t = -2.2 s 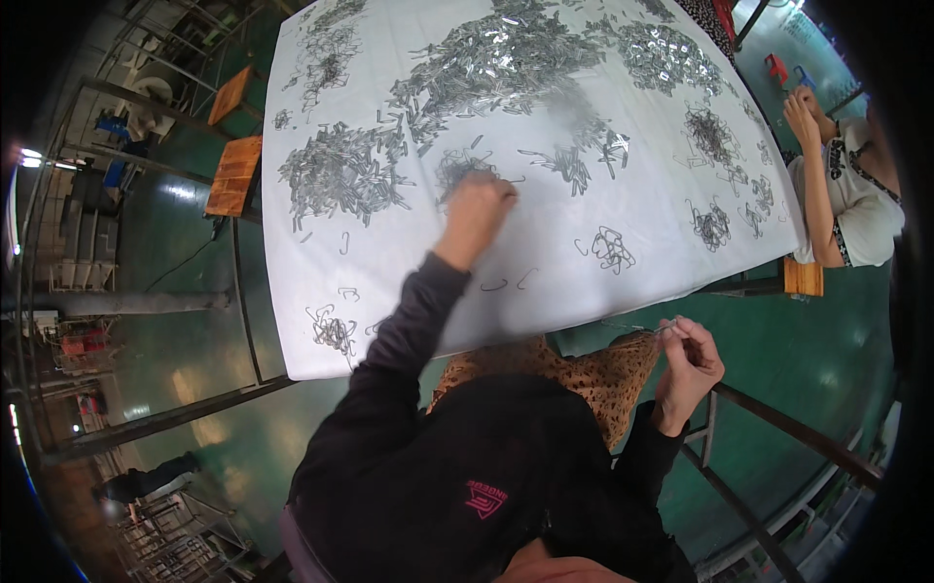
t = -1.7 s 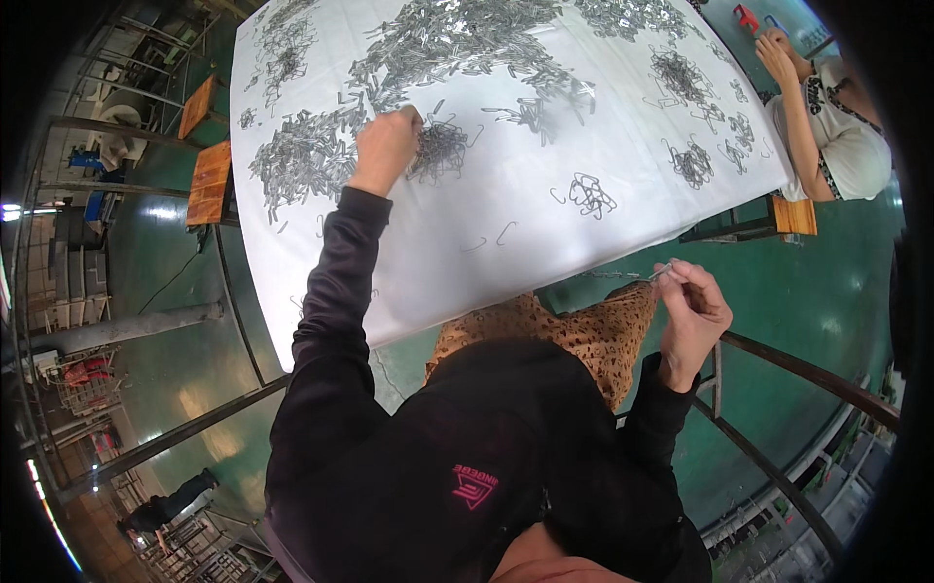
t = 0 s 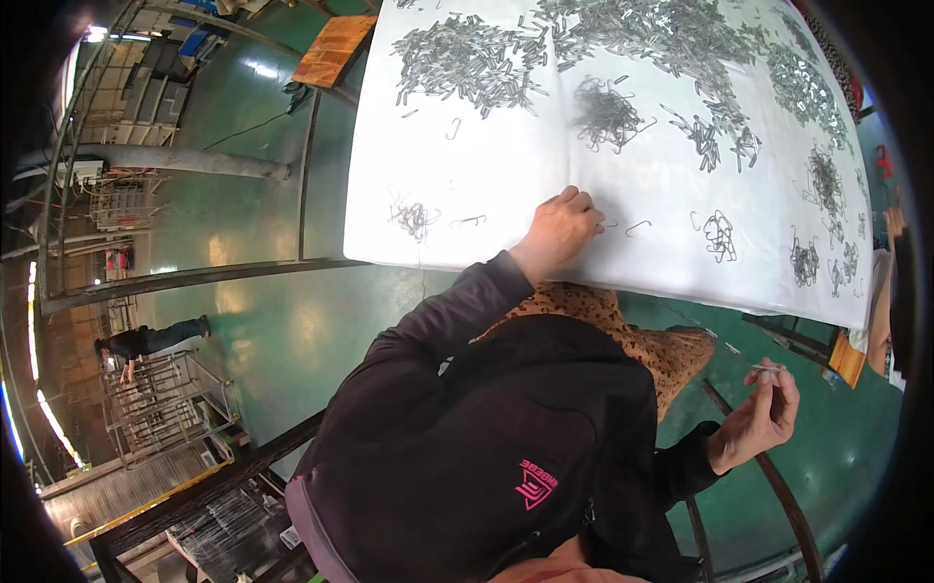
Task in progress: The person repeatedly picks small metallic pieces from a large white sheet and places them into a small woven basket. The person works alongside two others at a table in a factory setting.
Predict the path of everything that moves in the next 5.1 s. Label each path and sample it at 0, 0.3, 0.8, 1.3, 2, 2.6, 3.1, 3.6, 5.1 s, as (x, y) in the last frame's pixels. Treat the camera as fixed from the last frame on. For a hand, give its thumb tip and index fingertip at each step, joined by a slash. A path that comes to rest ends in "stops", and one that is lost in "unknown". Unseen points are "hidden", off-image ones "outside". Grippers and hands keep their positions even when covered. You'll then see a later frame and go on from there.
long chain of wire hooks and metal plates: (730, 347) (731, 343) (738, 335) (738, 326) (720, 331) (734, 342) (734, 349) (733, 324) (733, 306)
left hand: (591, 223)/(593, 218) (593, 207)/(590, 204) (463, 186)/(462, 178) (492, 201)/(491, 198) (698, 227)/(696, 223) (729, 337)/(733, 333) (730, 341)/(733, 339) (726, 328)/(731, 320) (652, 139)/(643, 131)
right hand: (765, 378)/(779, 369) (767, 374)/(782, 364) (777, 360)/(791, 349) (775, 353)/(789, 345) (739, 355)/(755, 346) (725, 350)/(739, 343) (773, 263)/(775, 251) (733, 177)/(730, 167) (745, 319)/(757, 309)

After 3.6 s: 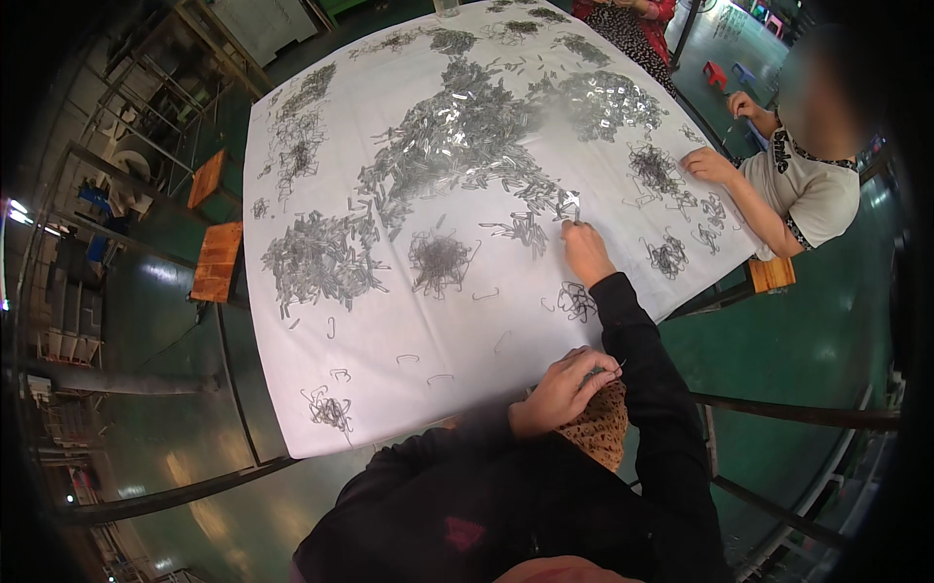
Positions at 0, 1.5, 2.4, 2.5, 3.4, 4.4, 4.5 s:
long chain of wire hooks and metal plates: (614, 370) (606, 358) (601, 380) (601, 383) (630, 372) (637, 363) (644, 358)
left hand: (610, 377)/(611, 369) (485, 263)/(476, 260) (454, 235)/(451, 227) (464, 245)/(459, 241) (629, 346)/(633, 335) (637, 348)/(640, 347) (639, 353)/(643, 353)
right hand: (572, 240)/(566, 233) (623, 359)/(629, 344) (636, 378)/(645, 363) (637, 380)/(647, 364) (646, 370)/(652, 355) (654, 362)/(666, 342) (672, 347)/(685, 327)

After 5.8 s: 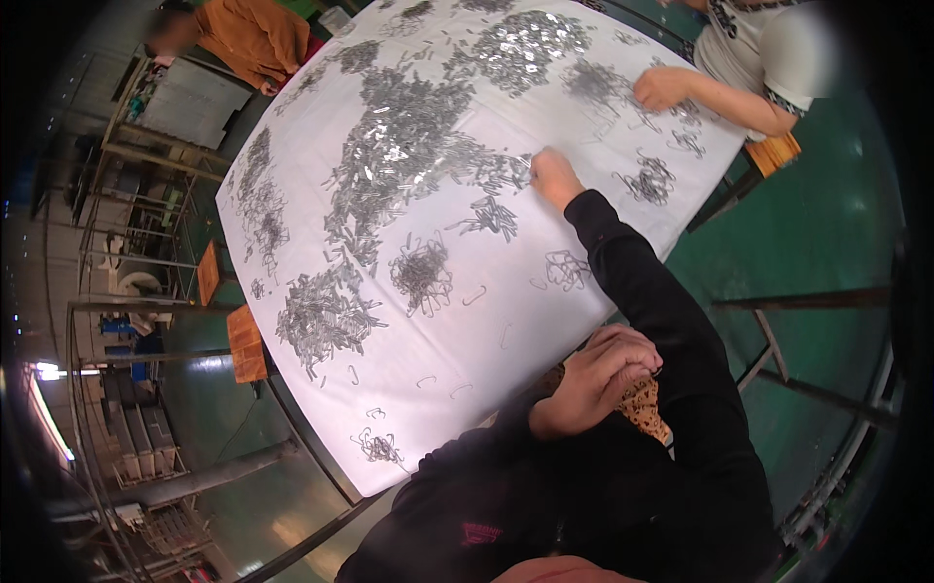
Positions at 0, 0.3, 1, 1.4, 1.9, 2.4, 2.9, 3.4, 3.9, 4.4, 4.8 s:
long chain of wire hooks and metal plates: (654, 375) (644, 359) (637, 299) (647, 300) (611, 327) (618, 335) (608, 356) (617, 346) (622, 333) (634, 336) (661, 328)
left hand: (645, 366)/(647, 364) (635, 353)/(636, 349) (632, 321)/(631, 311) (635, 320)/(634, 307) (445, 276)/(444, 272) (419, 263)/(415, 258) (461, 340)/(462, 333) (418, 382)/(420, 379) (436, 314)/(431, 314) (430, 268)/(427, 268) (658, 289)/(659, 284)
right hand: (538, 173)/(538, 169) (551, 190)/(544, 185) (650, 275)/(645, 251) (664, 301)/(667, 280) (649, 307)/(649, 291) (652, 320)/(653, 302) (667, 329)/(672, 311) (677, 326)/(681, 309) (668, 316)/(672, 300) (672, 308)/(676, 287) (683, 304)/(682, 282)

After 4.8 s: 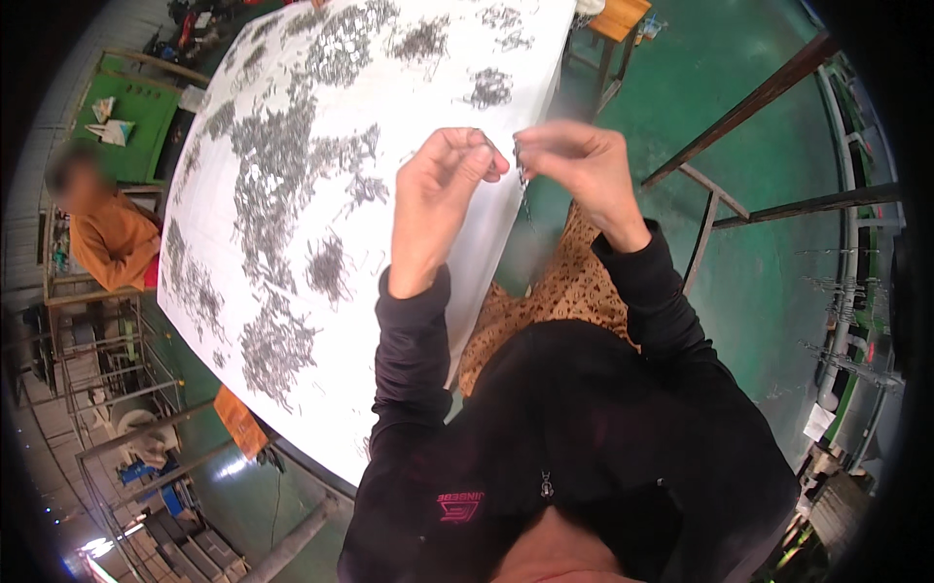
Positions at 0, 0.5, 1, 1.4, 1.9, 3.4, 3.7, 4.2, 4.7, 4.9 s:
long chain of wire hooks and metal plates: (524, 189) (522, 165) (532, 151) (608, 164) hidden hidden hidden hidden hidden hidden
left hand: (482, 150)/(488, 148) (495, 141)/(497, 131) (514, 134)/(512, 127) (580, 68)/(576, 54) (604, 154)/(607, 151) (548, 201)/(544, 203) (593, 216)/(589, 211) (360, 266)/(357, 267) (347, 265)/(349, 263) (372, 257)/(373, 255)
right hand: (531, 156)/(518, 138) (531, 152)/(523, 136) (539, 147)/(533, 130) (584, 103)/(580, 76) unknown

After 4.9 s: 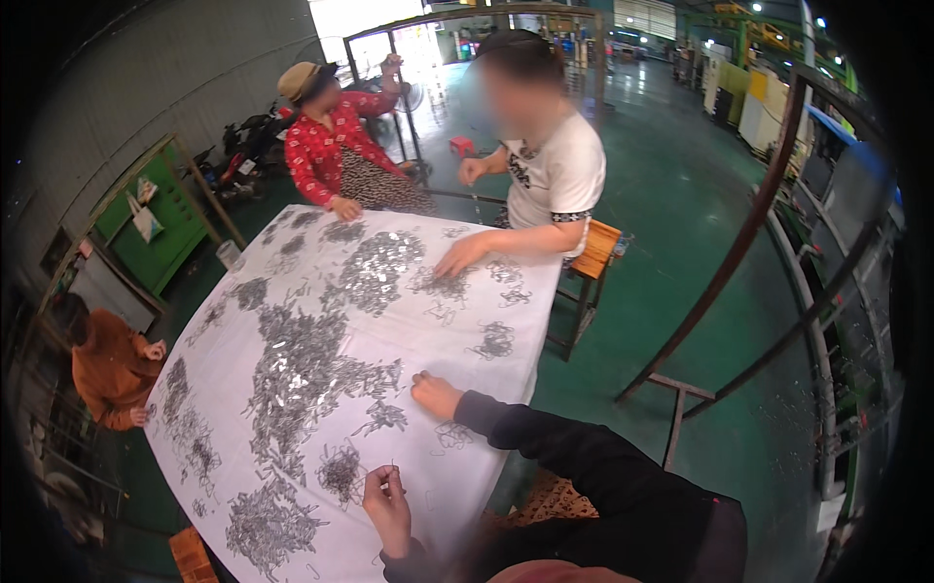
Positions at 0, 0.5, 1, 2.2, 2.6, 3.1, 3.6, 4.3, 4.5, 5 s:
short chain of wire hooks and metal plates: hidden (441, 446) (444, 445) (439, 482) (428, 472) (450, 440) (479, 456) (531, 464) (525, 456) (523, 451)
C-shaped wire hook: (391, 479) (391, 479) (391, 479) (391, 479) (391, 479) (391, 479) (391, 479) (410, 461) (504, 447) hidden
left hand: (392, 472)/(393, 470) (429, 447)/(430, 447) (435, 445)/(438, 442) (433, 484)/(432, 483) (424, 475)/(424, 471) (453, 456)/(451, 449) (442, 474)/(431, 465) (416, 465)/(414, 462) (499, 455)/(499, 448) (516, 461)/(511, 458)
right hand: (424, 397)/(423, 394) (441, 427)/(430, 419) (460, 452)/(446, 439) (383, 428)/(385, 425) (374, 426)/(380, 425) (455, 438)/(445, 424) (488, 443)/(482, 431) (535, 446)/(530, 438) (532, 449)/(528, 440) (529, 452)/(525, 441)

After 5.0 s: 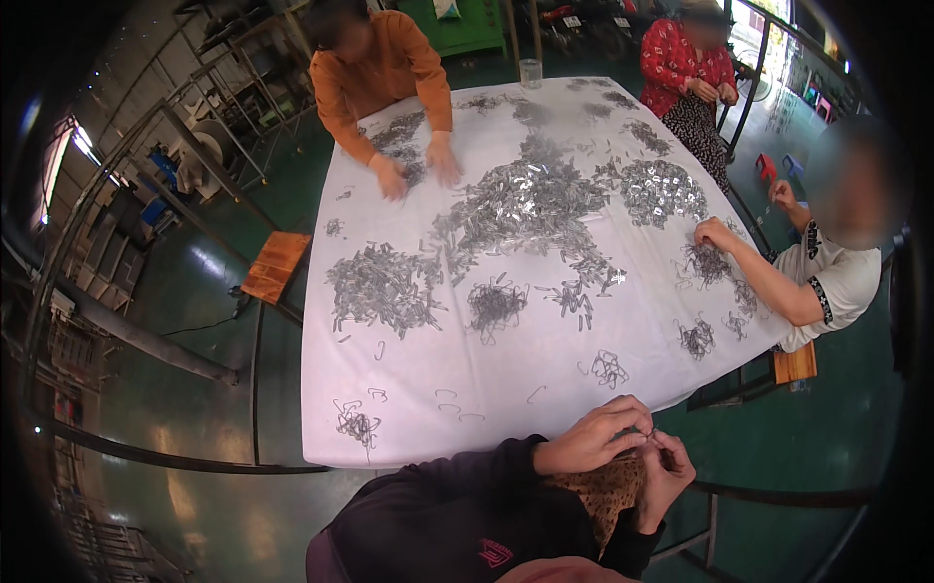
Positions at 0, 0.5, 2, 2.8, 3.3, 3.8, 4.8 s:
short chain of wire hooks and metal plates: (648, 439) (647, 437) (645, 418) (622, 426) (623, 437) (633, 433) (588, 455)
left hand: (643, 441)/(641, 434) (631, 437)/(635, 432) (634, 431)/(635, 424) (483, 328)/(488, 322) (513, 316)/(516, 310) (626, 435)/(632, 432) (582, 449)/(585, 447)
right hand: (645, 443)/(654, 433) (657, 440)/(667, 426) (655, 412)/(664, 397) (643, 428)/(650, 415) (641, 438)/(648, 425) (631, 444)/(640, 431) (567, 328)/(567, 327)

